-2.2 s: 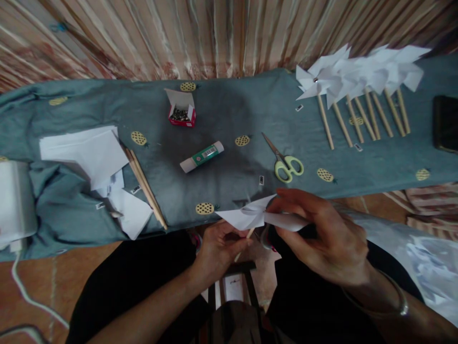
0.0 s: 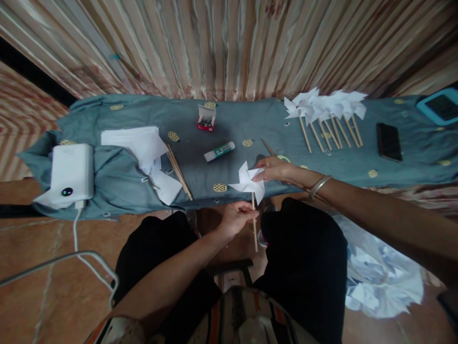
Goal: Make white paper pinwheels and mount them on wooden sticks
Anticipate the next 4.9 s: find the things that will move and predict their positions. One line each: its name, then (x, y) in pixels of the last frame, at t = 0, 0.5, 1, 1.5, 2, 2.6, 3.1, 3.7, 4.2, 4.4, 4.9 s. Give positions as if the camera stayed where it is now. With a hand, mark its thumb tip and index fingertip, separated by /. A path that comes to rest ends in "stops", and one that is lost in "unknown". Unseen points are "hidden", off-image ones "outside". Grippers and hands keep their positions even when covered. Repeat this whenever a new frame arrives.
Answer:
white paper pinwheel: (249, 182) (250, 182) (248, 183) (248, 181) (248, 182) (248, 182) (248, 183) (249, 183) (246, 176) (254, 157) (257, 133)
wooden stick: (255, 222) (257, 223) (251, 223) (251, 225) (251, 225) (251, 224) (251, 223) (253, 223) (248, 216) (249, 201) (247, 177)
metal thumbtack: hidden hidden hidden hidden hidden hidden hidden hidden (248, 172) (255, 153) (257, 133)
left hand: (266, 214)/(255, 211) (267, 214)/(257, 212) (262, 216)/(253, 213) (261, 209)/(257, 211) (261, 209)/(256, 212) (260, 209)/(256, 212) (262, 211)/(257, 213) (264, 211)/(258, 214) (260, 204)/(255, 206) (260, 190)/(257, 193) (254, 166)/(256, 165)
right hand: (250, 183)/(253, 175) (252, 182)/(253, 174) (251, 183)/(252, 175) (248, 185)/(251, 176) (248, 185)/(251, 176) (248, 185)/(251, 177) (248, 185)/(253, 177) (248, 184)/(254, 178) (251, 171)/(253, 168) (270, 142)/(266, 145) (277, 143)/(279, 145)

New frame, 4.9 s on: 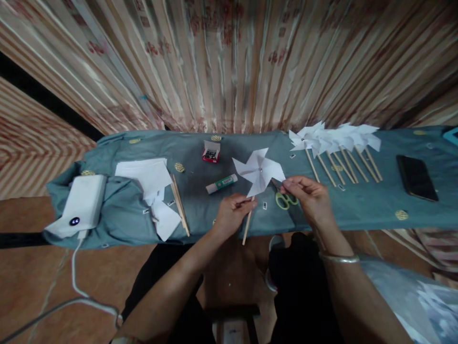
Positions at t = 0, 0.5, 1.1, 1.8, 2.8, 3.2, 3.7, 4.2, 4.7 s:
white paper pinwheel: (260, 170) (261, 167) (266, 169) (263, 166) (268, 167) stops
wooden stick: (249, 215) (251, 206) (251, 203) (250, 192) (251, 196) (252, 194) stops
metal thumbtack: (260, 170) (263, 167) (268, 170) (265, 166) (269, 168) stops
left hand: (257, 204)/(259, 203) (257, 197)/(260, 198) (260, 197)/(259, 199) (254, 193)/(255, 193) (257, 193)/(258, 196) stops
right hand: (281, 182)/(284, 183) (272, 186)/(275, 188) (278, 176)/(279, 178) (275, 176)/(274, 184) (285, 171)/(284, 172) (279, 174)/(283, 166) (285, 174)/(279, 168) (285, 175)/(279, 169) (281, 178)/(278, 171)

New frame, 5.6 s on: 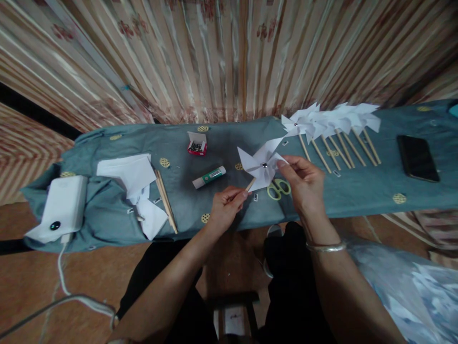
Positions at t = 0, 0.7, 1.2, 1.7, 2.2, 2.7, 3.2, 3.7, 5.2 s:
white paper pinwheel: (263, 164) (262, 163) (260, 163) (260, 161) (260, 162) (258, 160) (258, 157) (259, 158) (259, 180)
metal thumbtack: (265, 165) (263, 163) (261, 163) (261, 161) (261, 162) (260, 160) (259, 156) (260, 157) (259, 181)
left hand: (249, 192)/(251, 198) (250, 189)/(250, 195) (249, 188)/(250, 195) (249, 187)/(250, 195) (248, 187)/(251, 193) (247, 185)/(250, 192) (249, 183)/(251, 188) (249, 184)/(250, 190) (245, 203)/(248, 200)
right hand: (277, 162)/(278, 161) (278, 164)/(275, 167) (271, 171)/(273, 157) (278, 170)/(269, 160) (277, 170)/(269, 160) (274, 172)/(267, 162) (270, 171)/(265, 163) (273, 166)/(274, 167) (266, 182)/(269, 184)

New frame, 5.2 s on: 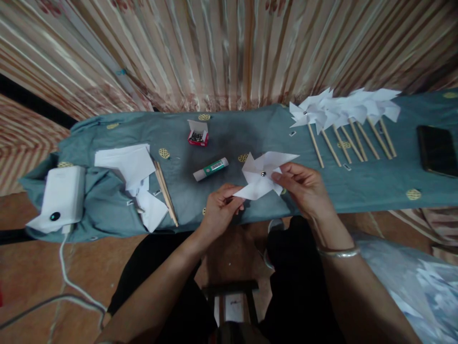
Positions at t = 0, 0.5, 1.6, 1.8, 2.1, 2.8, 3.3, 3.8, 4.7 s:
white paper pinwheel: (263, 173) (256, 174) (257, 172) (254, 170) (255, 166) (261, 172) (262, 174) (264, 173) (251, 179)
left hand: (247, 197)/(251, 194) (243, 196)/(240, 206) (243, 194)/(242, 201) (243, 192)/(243, 196) (245, 190)/(244, 193) (244, 193)/(246, 196) (240, 191)/(245, 188) (235, 181)/(238, 171) (255, 184)/(251, 181)
right hand: (271, 175)/(275, 177) (267, 176)/(266, 180) (279, 168)/(272, 173) (272, 171)/(268, 174) (268, 172)/(264, 173) (264, 174)/(269, 173) (263, 176)/(268, 176) (266, 176)/(269, 176) (252, 184)/(253, 177)

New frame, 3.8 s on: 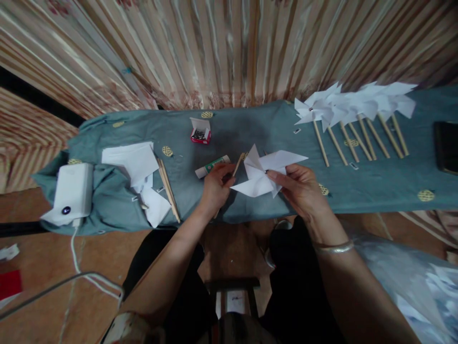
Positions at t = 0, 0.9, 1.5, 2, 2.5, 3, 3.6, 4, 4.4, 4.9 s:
white paper pinwheel: (266, 172) (253, 177) (243, 174) (239, 170) (237, 171) (236, 172) (235, 172) (235, 172) (236, 172) (240, 180)
wooden stick: (233, 175) hidden hidden hidden (234, 160) stops
left hand: (237, 179)/(240, 169) (256, 182)/(253, 179) (244, 175)/(243, 173) (243, 171)/(241, 169) (243, 172)/(242, 172) (243, 173)/(242, 173) (240, 173)/(239, 171) (241, 173)/(239, 171) (242, 176)/(239, 174) (246, 184)/(240, 180)
right hand: (268, 174)/(271, 175) (254, 182)/(255, 175) (255, 171)/(260, 165) (248, 172)/(249, 170) (245, 174)/(246, 170) (246, 172)/(245, 169) (244, 176)/(243, 171) (241, 176)/(243, 173) (241, 177)/(244, 176) (244, 184)/(246, 186)

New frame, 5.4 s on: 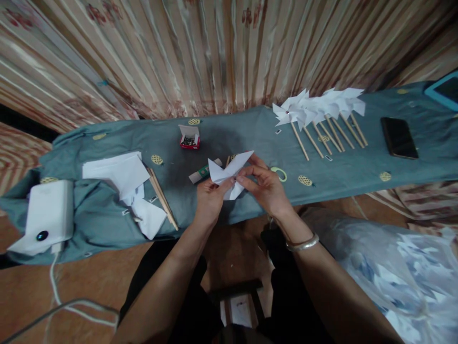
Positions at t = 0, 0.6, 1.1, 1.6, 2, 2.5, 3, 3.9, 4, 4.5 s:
white paper pinwheel: (231, 174) (231, 175) (231, 188) (226, 175) (231, 171) (229, 177) (234, 177) (237, 179) (237, 180) (241, 182)
left hand: (237, 179)/(232, 175) (236, 177)/(233, 173) (236, 190)/(232, 190) (232, 176)/(228, 175) (236, 173)/(232, 173) (234, 179)/(232, 179) (237, 179)/(234, 180) (239, 180)/(235, 180) (239, 180)/(236, 180) (244, 184)/(240, 185)
right hand: (236, 178)/(238, 179) (237, 181)/(239, 183) (255, 179)/(256, 179) (249, 177)/(248, 177) (247, 174)/(245, 175) (254, 161)/(247, 163) (248, 172)/(247, 167) (253, 172)/(253, 175) (253, 174)/(254, 176) (251, 176)/(251, 177)

